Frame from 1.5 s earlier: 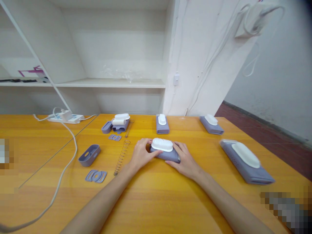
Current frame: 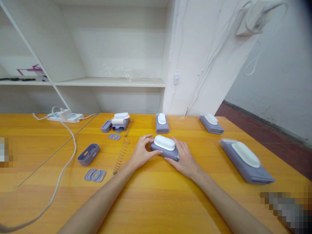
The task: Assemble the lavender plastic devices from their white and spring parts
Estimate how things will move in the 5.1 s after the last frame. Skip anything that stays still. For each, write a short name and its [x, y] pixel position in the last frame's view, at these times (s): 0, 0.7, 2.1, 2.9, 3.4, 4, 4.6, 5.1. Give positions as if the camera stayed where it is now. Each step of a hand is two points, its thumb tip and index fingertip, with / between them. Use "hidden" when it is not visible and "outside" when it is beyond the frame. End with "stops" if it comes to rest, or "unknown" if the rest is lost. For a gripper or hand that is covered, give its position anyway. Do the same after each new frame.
long metal coil spring: [121, 157] [121, 157] [121, 157] [121, 157] [121, 157] [126, 154] [149, 176] [173, 144]
left hand: [161, 152]/[156, 142] [157, 148]/[156, 146] [148, 141]/[147, 145] [149, 145]/[148, 143] [120, 156]/[125, 152] [121, 164]/[115, 169] [144, 192]/[144, 185] [111, 174]/[115, 164]
right hand: [168, 157]/[172, 138] [168, 160]/[170, 143] [173, 154]/[171, 140] [172, 153]/[171, 140] [172, 154]/[170, 140] [172, 154]/[172, 139] [163, 169]/[155, 164] [171, 160]/[164, 149]

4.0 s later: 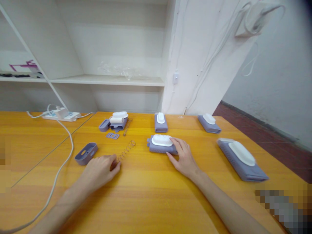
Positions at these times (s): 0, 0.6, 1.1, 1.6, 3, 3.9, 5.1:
long metal coil spring: [125, 153] [147, 175] [172, 143] [180, 143] [176, 164] [179, 141] [186, 150]
flat lavender slotted plate: [95, 175] [95, 175] [95, 175] [103, 179] [160, 153] stops
left hand: [119, 163]/[113, 168] [142, 191]/[143, 184] [109, 173]/[113, 163] [102, 181]/[102, 176] [160, 150]/[160, 154] [158, 147]/[158, 150] [164, 157]/[162, 148]
right hand: [171, 153]/[170, 139] [162, 168]/[154, 163] [169, 159]/[163, 148] [171, 155]/[170, 152] [179, 152]/[179, 137] [174, 147]/[173, 142] [170, 149]/[172, 145]

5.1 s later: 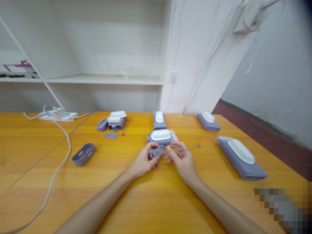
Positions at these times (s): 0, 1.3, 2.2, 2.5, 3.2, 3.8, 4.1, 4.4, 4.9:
long metal coil spring: [184, 149] [180, 156] [173, 156] [174, 165] [158, 153] [156, 162] [168, 162] [169, 161] [162, 144]
left hand: [162, 157]/[160, 148] [159, 153]/[158, 144] [161, 153]/[160, 143] [162, 157]/[162, 145] [158, 153]/[159, 143] [159, 153]/[160, 144] [160, 153]/[160, 144] [160, 154]/[160, 143] [159, 153]/[158, 141]
right hand: [168, 149]/[171, 145] [162, 155]/[164, 150] [161, 158]/[159, 149] [160, 160]/[161, 155] [163, 152]/[162, 154] [163, 152]/[162, 155] [162, 152]/[163, 156] [162, 154]/[161, 147] [159, 158]/[157, 151]

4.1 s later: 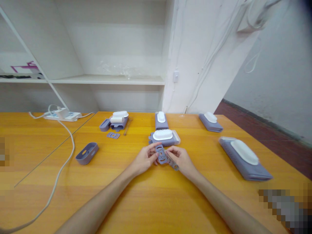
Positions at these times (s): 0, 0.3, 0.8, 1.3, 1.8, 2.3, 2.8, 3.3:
long metal coil spring: [170, 162] [171, 161] [164, 144] [168, 149] [165, 149] [170, 153] [165, 151] [170, 154]
right hand: [165, 151]/[165, 156] [165, 153]/[163, 147] [162, 158]/[160, 151] [162, 158]/[160, 153] [166, 152]/[162, 148] [165, 153]/[162, 147] stops

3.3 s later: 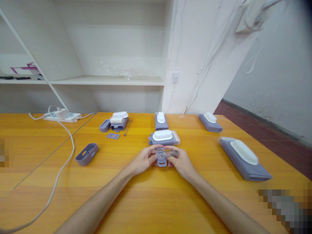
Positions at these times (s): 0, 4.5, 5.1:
long metal coil spring: [170, 154] [169, 156] [165, 161]
flat lavender slotted plate: [161, 157] [161, 162] [163, 174]
right hand: [164, 155]/[162, 150] [164, 159]/[167, 140] [169, 155]/[166, 145]

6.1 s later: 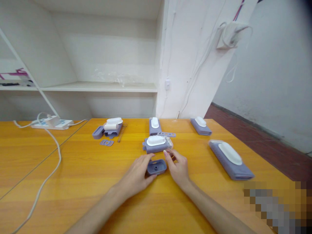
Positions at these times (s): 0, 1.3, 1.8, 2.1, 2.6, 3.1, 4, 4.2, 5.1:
long metal coil spring: [168, 146] [173, 148] [168, 150] [164, 154] [162, 156] [156, 154] [138, 129] [141, 139] [133, 138]
flat lavender slotted plate: [167, 135] [183, 138] [176, 141] [171, 145] [165, 148] [154, 146] [141, 117] [154, 137] [144, 136]
lavender oval end cap: [156, 167] [157, 163] [157, 162] [157, 162] [157, 162] [157, 162] [134, 145] [128, 145] [119, 144]
left hand: [155, 175]/[156, 157] [157, 169]/[155, 155] [155, 168]/[155, 154] [156, 168]/[156, 153] [157, 169]/[156, 153] [157, 169]/[155, 155] [130, 143]/[132, 140] [125, 141]/[127, 138] [116, 138]/[119, 139]
right hand: [165, 153]/[164, 153] [168, 151]/[166, 148] [163, 156]/[165, 148] [160, 158]/[159, 154] [157, 160]/[158, 155] [155, 160]/[157, 157] [166, 153]/[167, 139] [164, 153]/[167, 142] [164, 154]/[168, 139]

